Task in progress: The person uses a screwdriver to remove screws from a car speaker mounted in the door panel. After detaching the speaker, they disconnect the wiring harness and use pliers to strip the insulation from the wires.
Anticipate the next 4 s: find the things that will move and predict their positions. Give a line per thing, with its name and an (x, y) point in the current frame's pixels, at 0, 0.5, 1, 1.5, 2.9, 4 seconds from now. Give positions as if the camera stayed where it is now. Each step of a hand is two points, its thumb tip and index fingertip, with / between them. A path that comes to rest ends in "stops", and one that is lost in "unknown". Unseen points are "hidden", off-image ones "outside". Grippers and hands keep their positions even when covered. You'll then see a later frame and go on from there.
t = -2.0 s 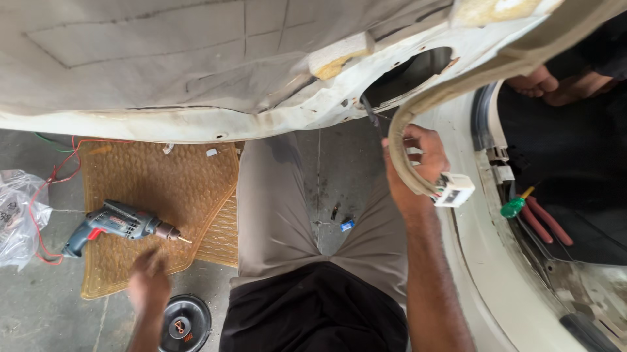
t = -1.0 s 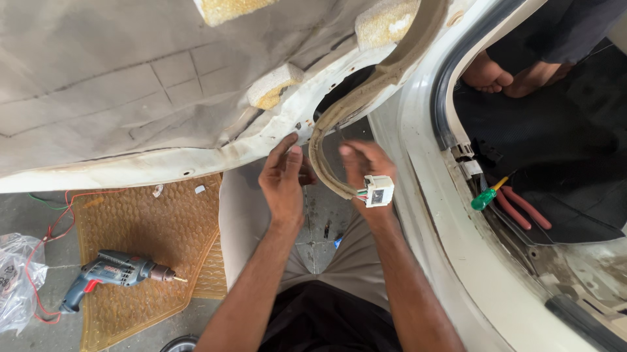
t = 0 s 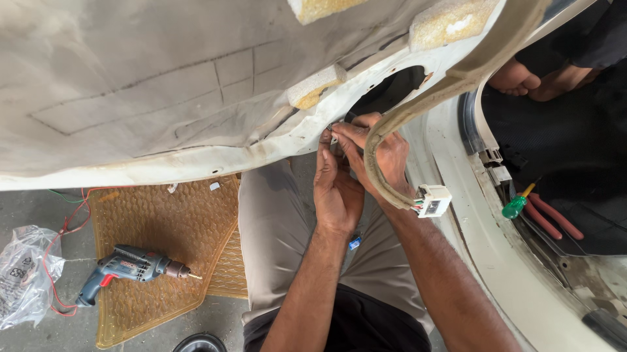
black-taped speaker wire: hidden hidden hidden hidden (354, 136) (343, 175)
left hand: (323, 153)/(334, 130) (320, 154)/(325, 138) (315, 168)/(323, 164) (337, 157)/(342, 153) (335, 129)/(321, 127) (356, 181)/(339, 183)
right hand: (334, 135)/(338, 124) (329, 133)/(335, 129) (339, 119)/(343, 113) (410, 117)/(414, 107) (374, 158)/(386, 148) (383, 226)/(372, 226)

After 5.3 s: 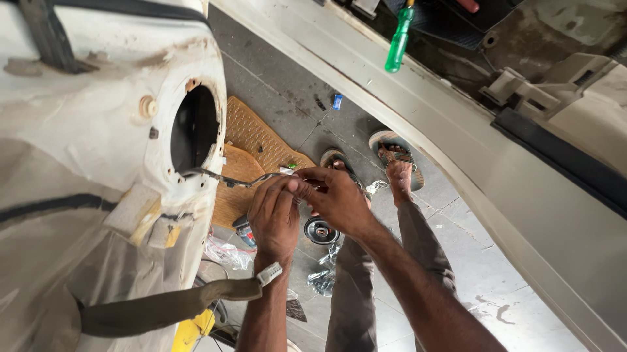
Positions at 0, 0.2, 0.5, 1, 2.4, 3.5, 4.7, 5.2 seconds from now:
black-taped speaker wire: (245, 184) (246, 186) (250, 193) (254, 195) (254, 203) (212, 181) (254, 221) (250, 221)
left hand: (296, 185)/(295, 178) (301, 202)/(290, 196) (298, 207)/(316, 212) (309, 229)/(324, 234) (294, 248)/(321, 247) (292, 280)/(296, 277) (308, 259)/(327, 280) (319, 260)/(338, 283)
right hand: (297, 186)/(297, 178) (300, 181)/(295, 183) (310, 220)/(304, 212) (324, 229)/(319, 224) (318, 259)/(304, 251) (353, 236)/(340, 220) (336, 257)/(333, 251) (335, 220)/(334, 218)

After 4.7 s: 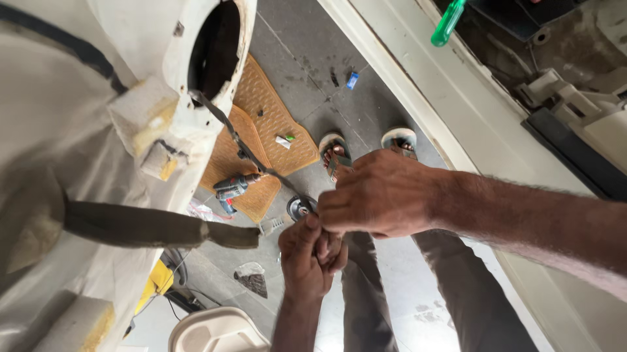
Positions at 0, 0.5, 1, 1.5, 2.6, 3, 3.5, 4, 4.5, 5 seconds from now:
black-taped speaker wire: (263, 168) (259, 165) (252, 150) (248, 158) (277, 143) (287, 142) (293, 121) (290, 121) (261, 134) (245, 131)
red-handled pliers: outside outside outside outside outside outside outside (484, 75) (446, 154) (328, 155)
left hand: (306, 224)/(319, 249) (320, 225)/(332, 253) (309, 223)/(325, 244) (309, 238)/(324, 268) (304, 180)/(314, 161) (314, 153)/(321, 156) (301, 131)/(290, 108) (295, 138)/(280, 104) (288, 152)/(269, 124) (277, 144)/(271, 142)
right hand: (336, 227)/(336, 220) (342, 189)/(343, 185) (343, 250)/(341, 237) (335, 208)/(343, 199) (380, 190)/(371, 205) (345, 162)/(355, 134) (351, 52)/(338, 57) unknown

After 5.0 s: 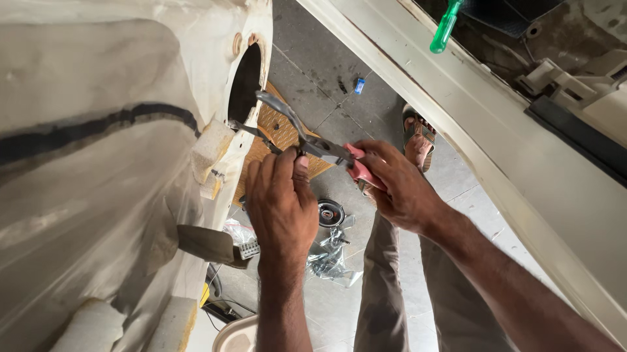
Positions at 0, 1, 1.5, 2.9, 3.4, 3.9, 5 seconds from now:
black-taped speaker wire: (277, 150) (267, 144) (268, 149) (288, 172) (291, 171) (279, 169) (279, 172)
red-handled pliers: (350, 161) (347, 175) (342, 174) (417, 216) (438, 198) (444, 196) (388, 202)
left hand: (306, 158)/(300, 156) (309, 172)/(305, 166) (308, 177)/(302, 168) (326, 210)/(324, 195) (347, 213)/(321, 188) (376, 190)/(371, 181) (381, 196)/(369, 193)
right hand: (371, 185)/(352, 165) (360, 208)/(343, 190) (343, 210)/(346, 186) (380, 239)/(378, 221) (389, 219)/(397, 197) (427, 217)/(417, 192) (377, 216)/(384, 176)

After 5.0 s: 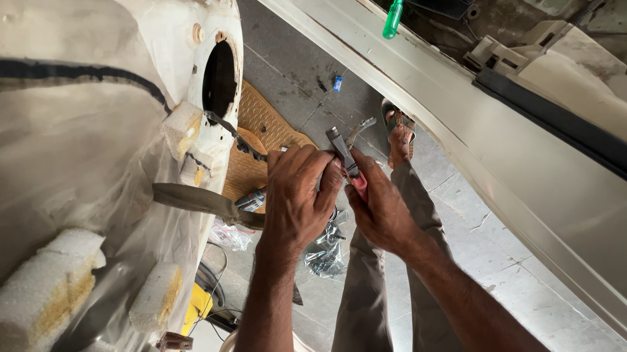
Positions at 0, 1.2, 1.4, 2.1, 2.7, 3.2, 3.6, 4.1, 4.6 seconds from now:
black-taped speaker wire: (249, 149) (238, 152) (240, 147) (241, 150) (228, 126) (239, 144) (237, 148) (243, 144) (243, 138)
red-handled pliers: (352, 171) (339, 252) (335, 254) (345, 159) (358, 190) (338, 169) (342, 162) (334, 163) (339, 151)
left hand: (342, 163)/(334, 164) (290, 180)/(285, 172) (291, 177)/(286, 169) (291, 175)/(294, 172) (279, 143)/(267, 111) (300, 153)/(262, 111) (309, 155)/(302, 139) (304, 169)/(306, 156) (337, 162)/(311, 158)
right hand: (349, 189)/(349, 151) (341, 277)/(328, 261) (333, 271)/(317, 257) (306, 177)/(312, 171) (345, 197)/(343, 193) (335, 190)/(331, 164) (334, 180)/(331, 154) (339, 172)/(330, 141) (331, 169)/(319, 146)

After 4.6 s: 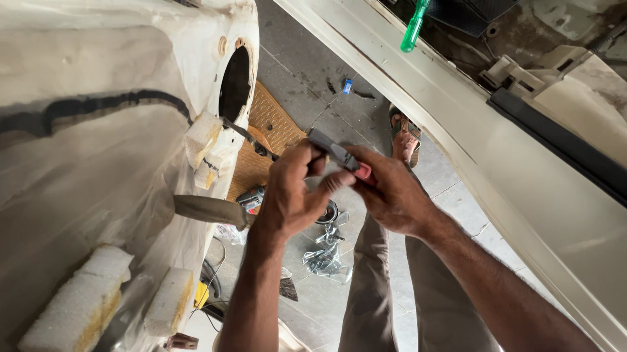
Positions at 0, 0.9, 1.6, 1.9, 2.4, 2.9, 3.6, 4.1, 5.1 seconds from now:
black-taped speaker wire: (258, 147) (254, 142) (243, 150) (245, 153) (245, 159) (252, 162) (255, 159) (254, 158) (249, 159)
red-handled pliers: (352, 164) (353, 155) (369, 161) (342, 188) (334, 181) (326, 178) (368, 160) (486, 54) (584, 16)
left hand: (349, 176)/(324, 170) (258, 173)/(288, 166) (305, 167)/(277, 178) (308, 171)/(280, 184) (321, 182)/(294, 186) (310, 173)/(291, 198) (306, 178)/(293, 190) (303, 177)/(289, 192) (300, 181)/(285, 198)
right hand: (343, 181)/(332, 157) (317, 180)/(328, 150) (353, 180)/(349, 156) (344, 214)/(334, 175) (350, 201)/(331, 171) (331, 205)/(323, 190) (328, 179)/(335, 153) (473, 88)/(484, 67) (322, 191)/(318, 185)

